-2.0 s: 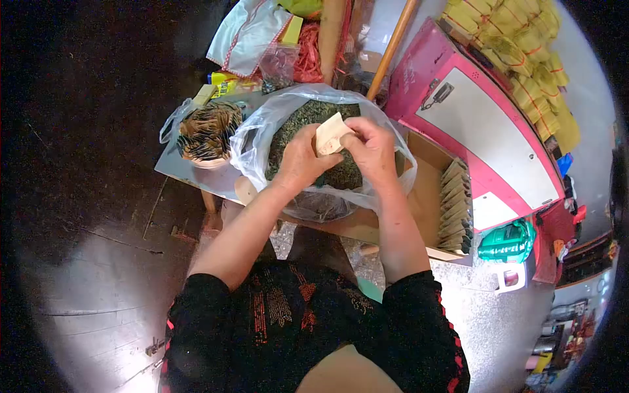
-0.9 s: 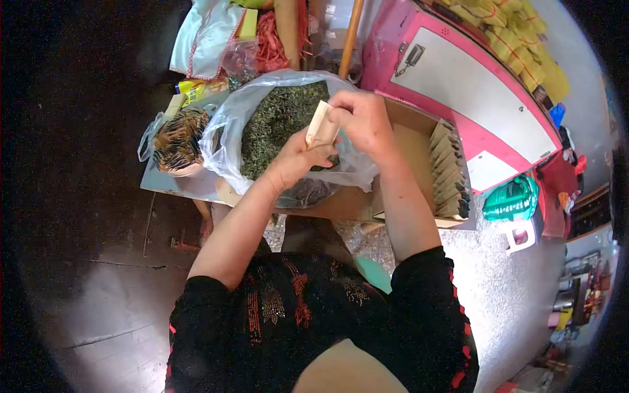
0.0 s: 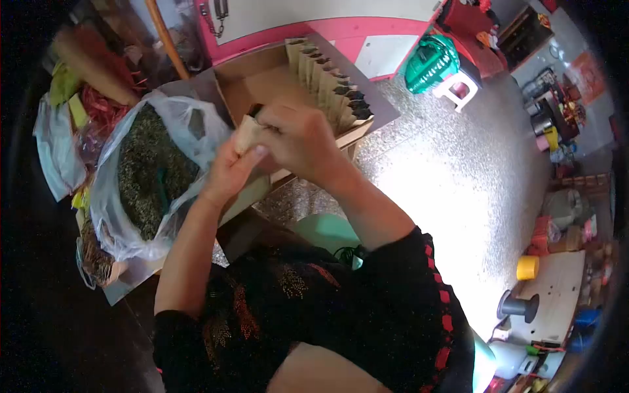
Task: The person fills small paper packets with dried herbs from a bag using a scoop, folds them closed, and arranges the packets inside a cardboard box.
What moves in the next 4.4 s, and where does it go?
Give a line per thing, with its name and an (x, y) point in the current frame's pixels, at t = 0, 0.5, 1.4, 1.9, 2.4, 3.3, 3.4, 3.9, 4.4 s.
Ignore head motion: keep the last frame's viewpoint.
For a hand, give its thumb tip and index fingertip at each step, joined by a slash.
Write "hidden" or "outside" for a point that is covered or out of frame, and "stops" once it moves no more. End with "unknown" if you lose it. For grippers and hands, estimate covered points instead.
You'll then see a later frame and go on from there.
small brown paper packet: (250, 131) (382, 119) (362, 116) (355, 118) stops
left hand: (260, 150)/(261, 129) (329, 123)/(327, 100) (340, 124)/(333, 94) (335, 92)/(347, 89) (340, 116)/(331, 84) (328, 108)/(318, 82) (329, 108)/(317, 83) (319, 78)/(344, 77) (268, 158)/(264, 125)
right hand: (266, 133)/(264, 126) (392, 124)/(394, 123) (372, 118)/(373, 118) (363, 119)/(363, 119) (361, 122)/(360, 120) (340, 71)/(338, 70) (338, 71)/(336, 68) (346, 63)/(344, 66) (295, 96)/(292, 91)

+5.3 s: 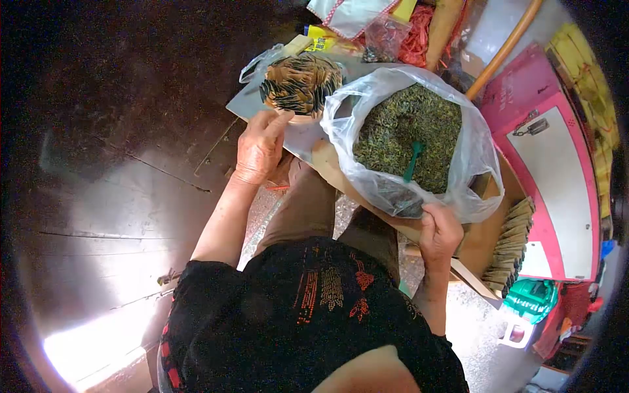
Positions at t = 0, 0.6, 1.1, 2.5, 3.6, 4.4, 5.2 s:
small brown paper packet: hidden hidden (296, 120) (372, 241) (432, 169) (403, 128) (397, 116)
green plastic scoop: (414, 160) (414, 160) (414, 160) (414, 160) (414, 160) (414, 160) (432, 132)
left hand: (280, 129)/(289, 114) (282, 129)/(291, 117) (291, 124)/(290, 120) (385, 222)/(387, 219) (409, 186)/(432, 154) (396, 152)/(402, 127) (393, 141)/(393, 114)
right hand: (429, 212)/(428, 208) (424, 212)/(423, 208) (423, 213)/(423, 210) (395, 236)/(396, 224) (430, 186)/(430, 172) (442, 157)/(443, 135) (434, 127)/(432, 131)

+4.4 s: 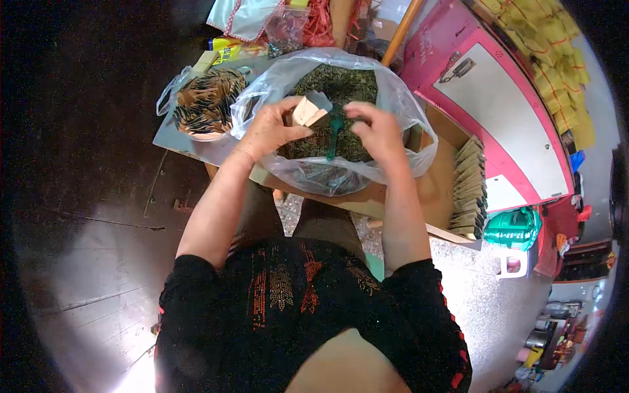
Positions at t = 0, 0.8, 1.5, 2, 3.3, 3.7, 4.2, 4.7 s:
green plastic scoop: (334, 136) (348, 105) (378, 96) (340, 102) (354, 96) (363, 92) (356, 105) (361, 96)
left hand: (309, 135)/(310, 110) (306, 125)/(301, 100) (310, 127)/(305, 102) (313, 129)/(303, 112) stops
right hand: (357, 126)/(352, 104) (348, 99)/(347, 103) (382, 91)/(373, 90) (334, 101)/(330, 104) (354, 92)/(347, 95) (371, 85)/(363, 88) (357, 101)/(350, 102) (366, 90)/(358, 92)

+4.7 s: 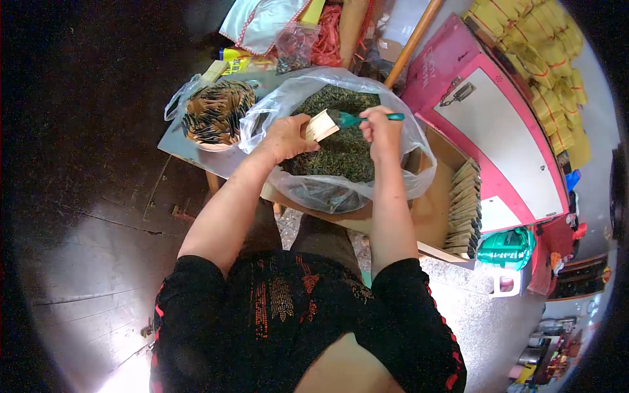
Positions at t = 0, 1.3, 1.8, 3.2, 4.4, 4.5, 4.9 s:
small brown paper packet: (321, 126) (319, 126) (320, 126) (322, 122) (382, 156) (390, 162) (424, 172)
green plastic scoop: (366, 119) (368, 119) (369, 117) (356, 143) hidden hidden hidden
left hand: (317, 148)/(309, 129) (317, 148)/(308, 125) (315, 149)/(309, 125) (321, 145)/(312, 120) (392, 175)/(400, 158) (400, 178)/(410, 165) (424, 185)/(427, 181)
right hand: (371, 113)/(363, 114) (378, 113)/(370, 113) (377, 111)/(368, 113) (364, 143)/(360, 139) (406, 133)/(399, 125) (411, 139)/(404, 130) (444, 186)/(444, 175)

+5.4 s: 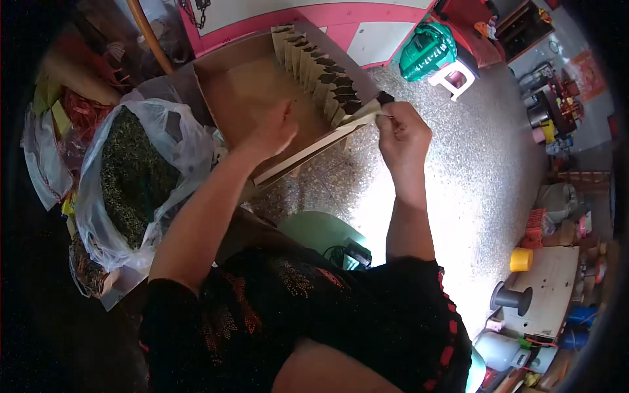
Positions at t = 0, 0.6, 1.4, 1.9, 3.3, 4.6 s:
small brown paper packet: (368, 114) (367, 102) (347, 107) stops
left hand: (296, 126)/(292, 107) (332, 117)/(315, 90) (330, 116)/(311, 86) (329, 105)/(316, 80) (321, 99)/(332, 80) (317, 107)/(313, 88)
right hand: (383, 115)/(384, 113) (380, 109)/(381, 107) (356, 113)/(358, 115) (351, 76)/(348, 70) (344, 64)/(336, 60) (359, 63)/(352, 61)

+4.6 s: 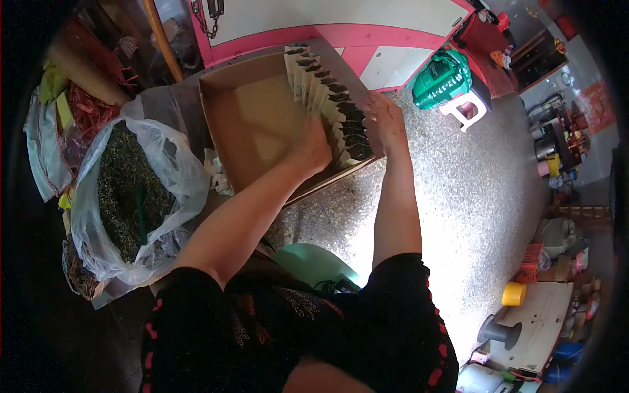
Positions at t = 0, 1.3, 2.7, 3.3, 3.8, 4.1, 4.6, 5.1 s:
left hand: (324, 142)/(322, 120) (343, 165)/(340, 163) (118, 285)/(111, 281) (101, 307)/(89, 300) (103, 307)/(93, 301) (102, 307)/(91, 297) (106, 307)/(94, 299) (94, 301)/(91, 300)
right hand: (373, 99)/(366, 95) (388, 109)/(355, 104) (160, 228)/(147, 220) (165, 223)/(157, 216) stops

